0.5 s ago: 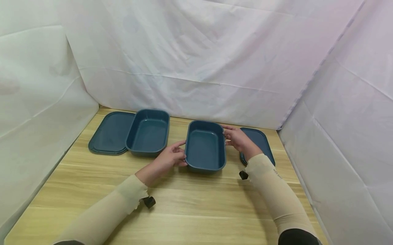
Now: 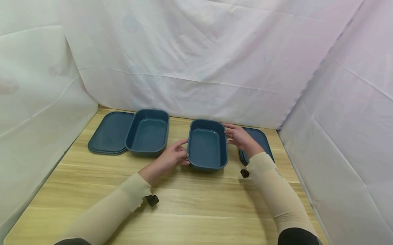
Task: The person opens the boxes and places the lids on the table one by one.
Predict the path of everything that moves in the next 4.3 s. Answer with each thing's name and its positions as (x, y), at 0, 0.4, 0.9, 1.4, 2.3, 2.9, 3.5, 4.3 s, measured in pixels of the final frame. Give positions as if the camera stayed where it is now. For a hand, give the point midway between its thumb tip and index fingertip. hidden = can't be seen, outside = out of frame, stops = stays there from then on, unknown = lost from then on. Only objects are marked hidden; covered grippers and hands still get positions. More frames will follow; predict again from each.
dark teal plastic box: (208, 145) (210, 144) (213, 142) (216, 140) (220, 138) (222, 139) (224, 140) (226, 140)
left hand: (188, 147) (191, 146) (194, 144) (198, 143) (203, 142) (205, 142) (208, 142) (210, 143)
right hand: (224, 128) (227, 126) (229, 125) (232, 124) (235, 123) (237, 124) (238, 125) (240, 126)

